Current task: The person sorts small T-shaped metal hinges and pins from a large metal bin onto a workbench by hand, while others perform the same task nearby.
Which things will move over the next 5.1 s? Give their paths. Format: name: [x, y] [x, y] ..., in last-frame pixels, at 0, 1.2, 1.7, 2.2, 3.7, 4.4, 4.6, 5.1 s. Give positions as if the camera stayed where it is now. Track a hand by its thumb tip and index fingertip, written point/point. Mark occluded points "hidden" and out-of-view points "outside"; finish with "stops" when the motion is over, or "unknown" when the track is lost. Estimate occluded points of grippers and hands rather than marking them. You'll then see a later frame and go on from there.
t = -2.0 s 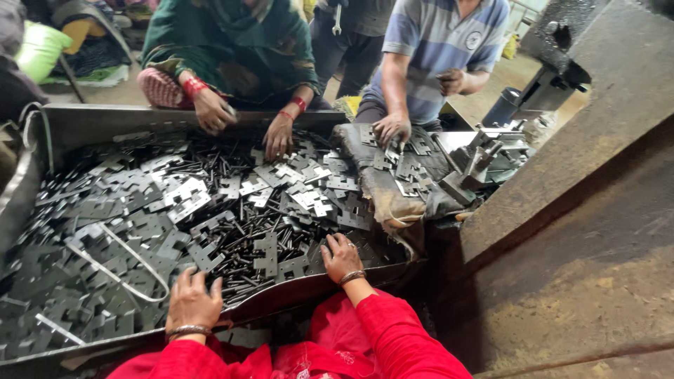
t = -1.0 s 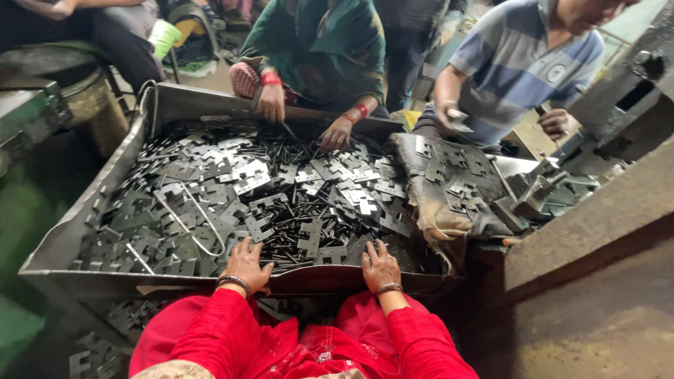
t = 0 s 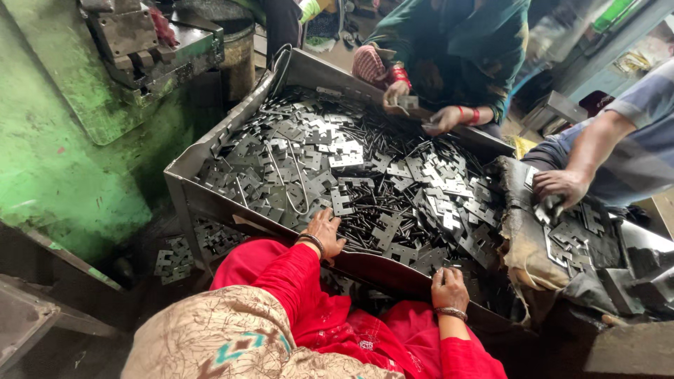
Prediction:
notched steel hinge leaf: hidden hidden hidden hidden hidden [345, 203] [348, 202] [350, 221]
notched steel hinge leaf: [386, 230] [386, 230] [386, 230] [386, 230] [386, 230] [386, 230] [386, 230] [396, 241]
left hand: [344, 242]/[337, 221] [344, 242]/[336, 228] [341, 241]/[332, 229] [339, 240]/[331, 231] [325, 229]/[322, 214] [347, 234]/[346, 212] [348, 230]/[350, 214] [347, 226]/[347, 213]
right hand: [440, 270]/[442, 270] [440, 272]/[441, 272] [437, 270]/[438, 271] [437, 270]/[437, 270] [434, 266]/[436, 271] [452, 268]/[456, 263] [412, 248]/[432, 226] [389, 248]/[405, 226]

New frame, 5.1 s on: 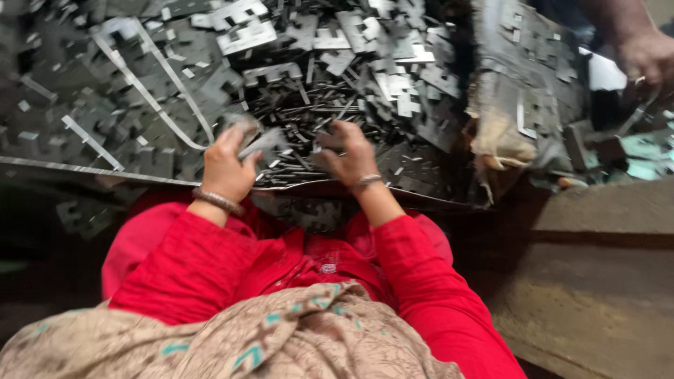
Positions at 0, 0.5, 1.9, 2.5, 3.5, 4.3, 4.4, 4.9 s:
notched steel hinge leaf: [258, 141] [197, 107] [294, 162] [460, 91] hidden hidden hidden hidden
notched steel hinge leaf: [327, 147] [364, 164] [300, 162] [464, 97] hidden hidden hidden hidden
notched steel hinge leaf: hidden hidden hidden hidden hidden [275, 148] [278, 148] [194, 135]
notched steel hinge leaf: hidden hidden hidden hidden hidden [353, 76] [356, 81] [401, 95]
left hand: [257, 150]/[251, 132] [228, 116]/[213, 65] [305, 155]/[313, 157] [224, 137]/[214, 126] [276, 161]/[276, 159] [261, 158]/[264, 152] [268, 158]/[269, 150] [186, 107]/[200, 108]
right hand: [321, 155]/[334, 122] [364, 165]/[383, 133] [326, 186]/[309, 151] [448, 111]/[469, 81] [352, 131]/[352, 102] [362, 104]/[361, 104] [362, 109]/[362, 104] [421, 96]/[424, 90]

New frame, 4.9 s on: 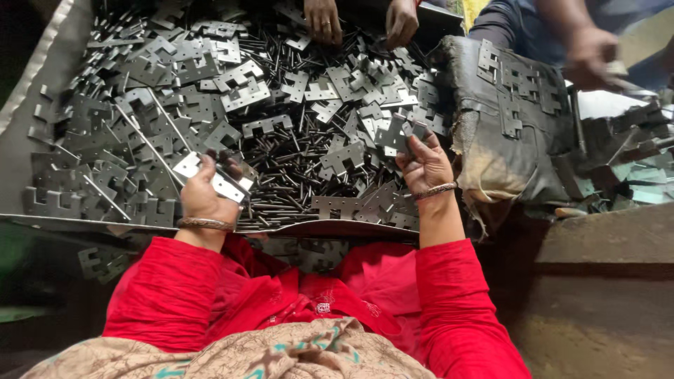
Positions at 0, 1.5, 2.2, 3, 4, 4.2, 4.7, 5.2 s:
notched steel hinge leaf: [213, 177] [511, 123] hidden hidden hidden hidden hidden hidden
notched steel hinge leaf: [399, 134] [517, 125] hidden hidden hidden hidden hidden hidden
notched steel hinge leaf: hidden [235, 170] [245, 128] [318, 147] [315, 153] [298, 133] [278, 191] [410, 144]
notched steel hinge leaf: [342, 158] [342, 158] [342, 154] [384, 177] [385, 184] [407, 186] [349, 171] [414, 152]
left hand: [207, 153]/[219, 153] [237, 213]/[237, 198] [223, 117]/[238, 116] [301, 152]/[299, 149] [310, 164]/[301, 157] [291, 146]/[289, 141] [287, 173]/[293, 161] [313, 206]/[309, 176]
right hand: [418, 133]/[421, 127] [490, 137]/[498, 115] [360, 178]/[352, 160] [399, 180]/[395, 172] [394, 177]/[398, 172] [415, 177]/[419, 173] [351, 187]/[358, 153] [428, 162]/[429, 145]

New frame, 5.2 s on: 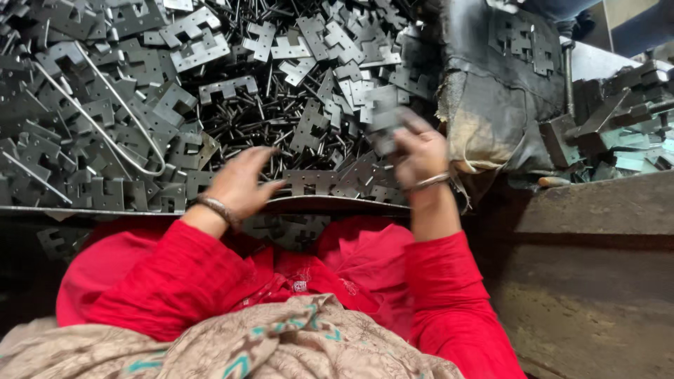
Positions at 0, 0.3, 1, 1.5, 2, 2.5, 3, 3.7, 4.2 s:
notched steel hinge leaf: [381, 114] [510, 86] [497, 102] [497, 102] [497, 102] [497, 102] hidden hidden hidden
notched steel hinge leaf: [385, 122] [513, 90] [505, 103] [505, 103] [505, 103] [505, 103] hidden hidden hidden
notched steel hinge leaf: hidden [231, 185] [203, 113] [230, 138] [19, 127] [147, 168] [289, 138] [500, 89] [482, 95]
notched steel hinge leaf: [309, 128] [309, 128] [309, 128] [309, 128] [281, 99] [314, 106] [307, 138] [520, 95] [499, 99]
notched steel hinge leaf: hidden hidden hidden hidden hidden hidden hidden [182, 107] [233, 126]
left hand: [279, 185]/[272, 151] [226, 192]/[225, 172] [199, 92]/[207, 71] [242, 141]/[241, 137] [130, 137]/[112, 104] [188, 141]/[198, 118] [288, 136]/[282, 122] [184, 124]/[168, 94] [233, 112]/[233, 107]
right hand: [400, 133]/[400, 114] [505, 111]/[522, 78] [404, 139]/[403, 126] [320, 100]/[305, 67] [300, 100]/[295, 104] [334, 125]/[327, 109] [324, 157]/[321, 130] [493, 108]/[517, 70] [357, 132]/[359, 105]

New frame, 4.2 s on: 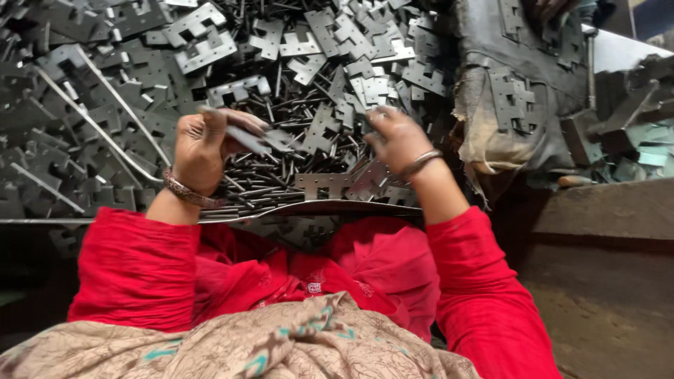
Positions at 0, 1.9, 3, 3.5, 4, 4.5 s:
notched steel hinge leaf: [244, 134] [294, 163] [510, 107] stops
notched steel hinge leaf: [321, 128] [313, 172] [528, 111] stops
notched steel hinge leaf: hidden hidden hidden [245, 167] [232, 141] [234, 141]
notched steel hinge leaf: [321, 185] [321, 185] [321, 185] [326, 183] [377, 157] [365, 172]
left hand: [246, 117]/[246, 112] [306, 180]/[312, 163] [256, 164]/[267, 134] [254, 154]/[248, 142] [270, 138]/[273, 113] [280, 127]/[279, 124]
right hand: [371, 136]/[373, 109] [319, 192]/[317, 162] [429, 133]/[433, 114] [338, 193]/[337, 177] [386, 175]/[384, 152] [376, 173]/[372, 157]

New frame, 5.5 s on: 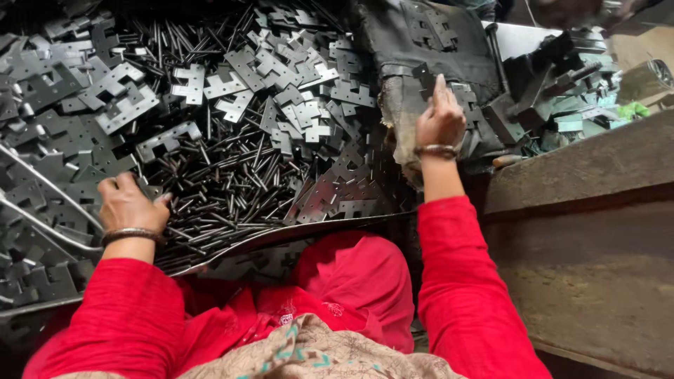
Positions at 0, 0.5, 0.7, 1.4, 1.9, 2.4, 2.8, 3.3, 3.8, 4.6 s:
notched steel hinge leaf: [428, 82] [404, 116] [404, 116] [404, 116] [404, 116] hidden hidden hidden hidden hidden
notched steel hinge leaf: [438, 88] [419, 116] [419, 116] [419, 116] [419, 116] hidden hidden hidden hidden hidden
notched steel hinge leaf: [139, 184] [208, 187] [234, 203] [234, 188] [236, 182] [247, 225] [336, 136] [395, 96] [418, 118] [418, 118]
notched steel hinge leaf: hidden [317, 198] [316, 198] [318, 166] [332, 165] [260, 223] [341, 145] [407, 98] [428, 116] [428, 116]
notched steel hinge leaf: hidden hidden hidden hidden hidden hidden hidden [149, 190] [159, 178] [185, 163]
notched steel hinge leaf: hidden hidden hidden [288, 165] [288, 165] [288, 165] [288, 165] [288, 165] [291, 174] [355, 165]
left hand: [168, 192]/[125, 175] [213, 190]/[207, 181] [245, 196]/[241, 183] [227, 181]/[235, 161] [243, 184]/[247, 168] [237, 191]/[267, 190] [174, 180]/[131, 178] [155, 189]/[127, 192] [181, 159]/[189, 154] [199, 159]/[211, 162]
right hand: [433, 99]/[441, 71] [321, 198]/[322, 156] [322, 203]/[323, 168] [331, 170]/[337, 163] [349, 171]/[349, 164] [275, 230]/[266, 201] [355, 157]/[354, 134] [374, 126]/[378, 100] [322, 175]/[298, 166] [366, 161]/[366, 152]

